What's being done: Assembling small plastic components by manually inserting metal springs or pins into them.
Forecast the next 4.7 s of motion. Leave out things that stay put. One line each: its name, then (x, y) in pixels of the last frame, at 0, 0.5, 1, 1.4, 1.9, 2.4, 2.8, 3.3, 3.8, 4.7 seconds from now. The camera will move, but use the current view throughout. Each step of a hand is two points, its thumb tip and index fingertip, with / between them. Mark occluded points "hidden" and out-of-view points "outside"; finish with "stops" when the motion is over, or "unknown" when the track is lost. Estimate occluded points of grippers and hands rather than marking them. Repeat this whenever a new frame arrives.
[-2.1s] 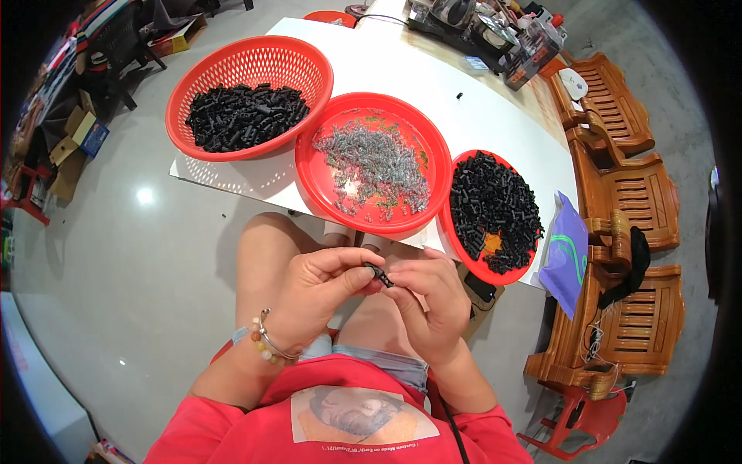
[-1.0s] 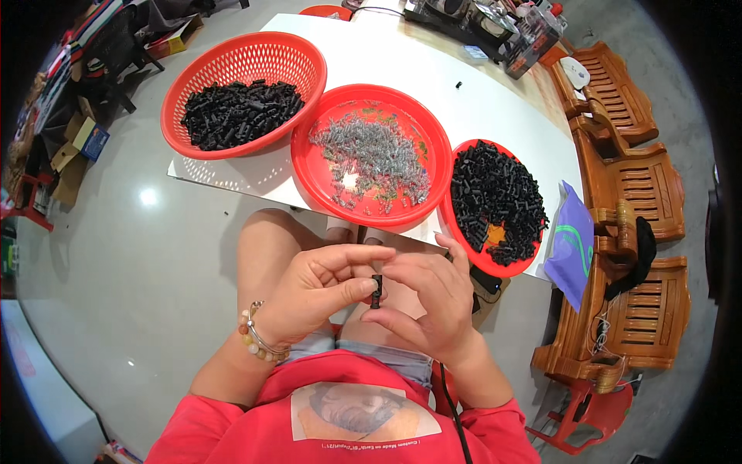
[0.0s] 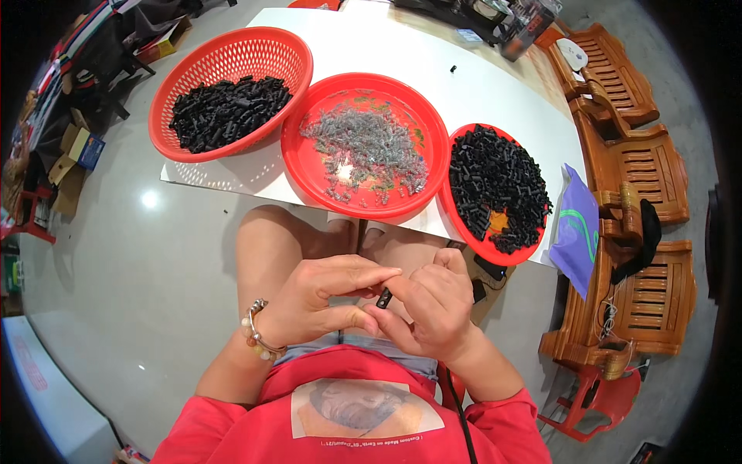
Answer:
small black plastic component: (384, 298) (364, 270) hidden hidden hidden hidden hidden hidden hidden hidden
small black plastic part: hidden hidden hidden (504, 246) (382, 249) (339, 240) (331, 237) (330, 236) (340, 223) (349, 247)
left hand: (379, 344)/(396, 266) (354, 273)/(370, 243) (216, 104)/(216, 86) (268, 154)/(271, 138) (375, 251)/(378, 243) (331, 233)/(339, 224) (325, 230)/(332, 223) (323, 228)/(330, 221) (326, 219)/(336, 210) (340, 241)/(352, 233)
right hand: (370, 307)/(391, 283) (362, 299)/(381, 259) (499, 235)/(501, 229) (492, 242)/(500, 241) (385, 258)/(394, 250) (364, 187)/(362, 185) (366, 187)/(359, 184) (357, 187)/(360, 189) (357, 231)/(361, 211) (468, 224)/(469, 220)

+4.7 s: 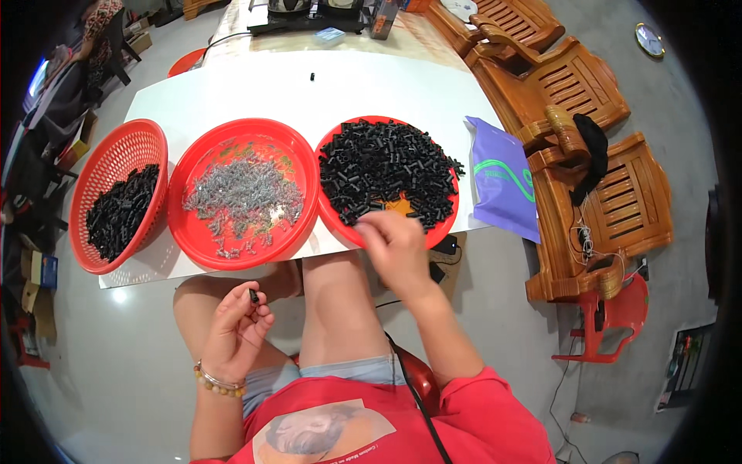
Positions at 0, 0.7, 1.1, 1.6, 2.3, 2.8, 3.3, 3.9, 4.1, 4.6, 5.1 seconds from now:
small black plastic part: (254, 296) (267, 294) (276, 304) (279, 310) (276, 313) (283, 325) (283, 312) (284, 320) (279, 317) (260, 304) hidden
small black plastic part: hidden hidden (286, 312) (287, 317) (282, 321) (287, 334) (286, 326) (287, 330) (283, 330) hidden hidden
left hand: (242, 294)/(252, 282) (252, 292)/(263, 280) (261, 302)/(271, 288) (265, 306)/(273, 292) (266, 307)/(273, 293) (276, 319)/(260, 266) (302, 361)/(278, 286) (300, 359)/(279, 297) (296, 354)/(274, 290) (258, 316)/(254, 273) (120, 220)/(114, 201)
right hand: (362, 228)/(364, 223) (381, 231)/(387, 230) (285, 324)/(294, 311) (285, 326)/(295, 319) (279, 333)/(286, 298) (282, 346)/(264, 308) (283, 336)/(276, 306) (277, 339)/(274, 313) (276, 339)/(271, 309) (276, 326)/(260, 285) (408, 228)/(411, 221)

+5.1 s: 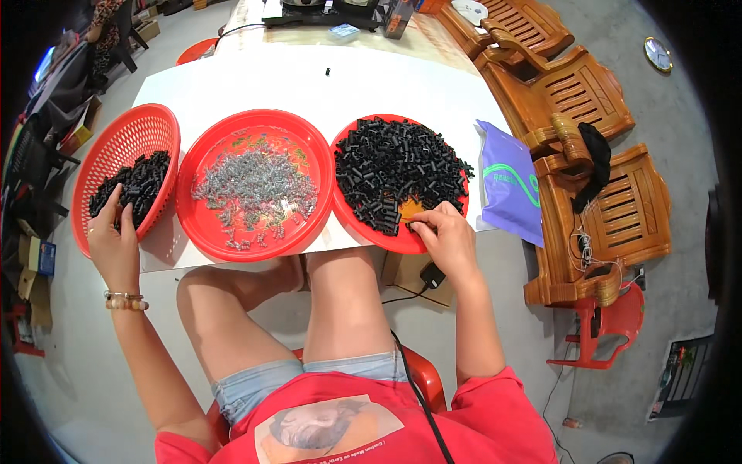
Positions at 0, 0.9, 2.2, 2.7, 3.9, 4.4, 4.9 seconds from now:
left hand: (123, 207)/(118, 187) (302, 283)/(307, 266) (248, 287)/(252, 280) unknown
right hand: (416, 226)/(418, 219) (311, 287)/(305, 277) (279, 227)/(276, 223) (279, 227)/(279, 223) (267, 291)/(262, 284) (286, 307)/(274, 289) (418, 199)/(420, 197)

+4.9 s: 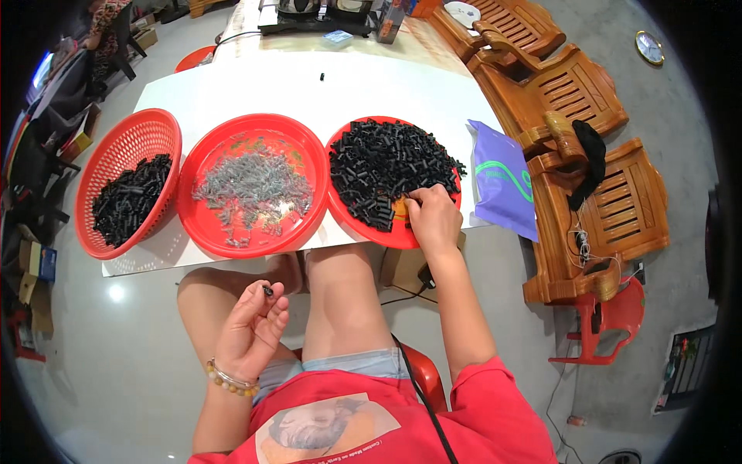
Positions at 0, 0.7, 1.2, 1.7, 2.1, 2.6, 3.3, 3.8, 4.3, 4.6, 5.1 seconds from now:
small black plastic part: (268, 290) (284, 286) (273, 293) (271, 295) (276, 299) (265, 301) (269, 311) (276, 312) (282, 315) (283, 320) (284, 325)
small black plastic part: (409, 196) (299, 288) (282, 301) (282, 303) (285, 306) (273, 312) (272, 319) (281, 327) (286, 328) (287, 333) (287, 337)
left hand: (251, 290)/(261, 283) (268, 284)/(280, 273) (258, 294)/(270, 276) (263, 297)/(270, 278) (269, 301)/(273, 281) (255, 304)/(266, 281) (260, 313)/(268, 285) (268, 315)/(268, 279) (294, 364)/(276, 282) (303, 373)/(287, 295) (305, 366)/(287, 301)
right hand: (412, 198)/(414, 196) (312, 287)/(314, 279) (291, 305)/(293, 295) (289, 308)/(283, 304) (291, 309)/(285, 306) (277, 317)/(290, 307) (273, 327)/(264, 295) (283, 341)/(270, 292) (285, 337)/(277, 305) (282, 339)/(276, 309) (281, 342)/(277, 316)

